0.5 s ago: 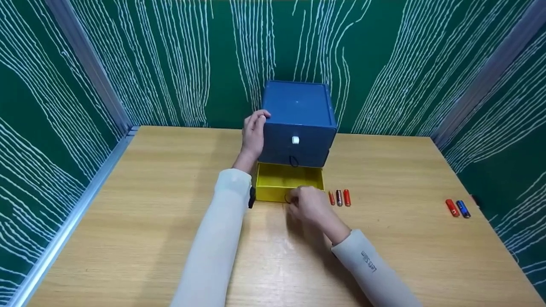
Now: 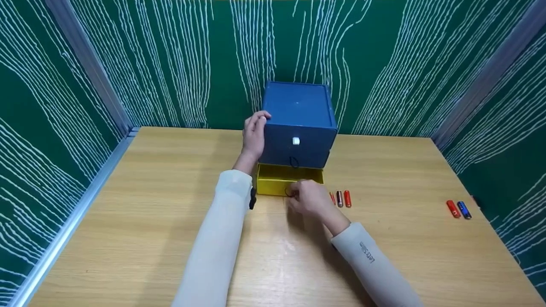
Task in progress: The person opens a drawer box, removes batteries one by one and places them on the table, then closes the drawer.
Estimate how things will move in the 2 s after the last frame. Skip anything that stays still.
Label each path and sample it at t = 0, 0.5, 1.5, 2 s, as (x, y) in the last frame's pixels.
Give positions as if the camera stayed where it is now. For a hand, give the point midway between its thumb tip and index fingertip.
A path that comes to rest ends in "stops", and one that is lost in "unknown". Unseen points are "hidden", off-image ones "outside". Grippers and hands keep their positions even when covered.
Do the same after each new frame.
right hand: (300, 196) (297, 190) (297, 182) (296, 182)

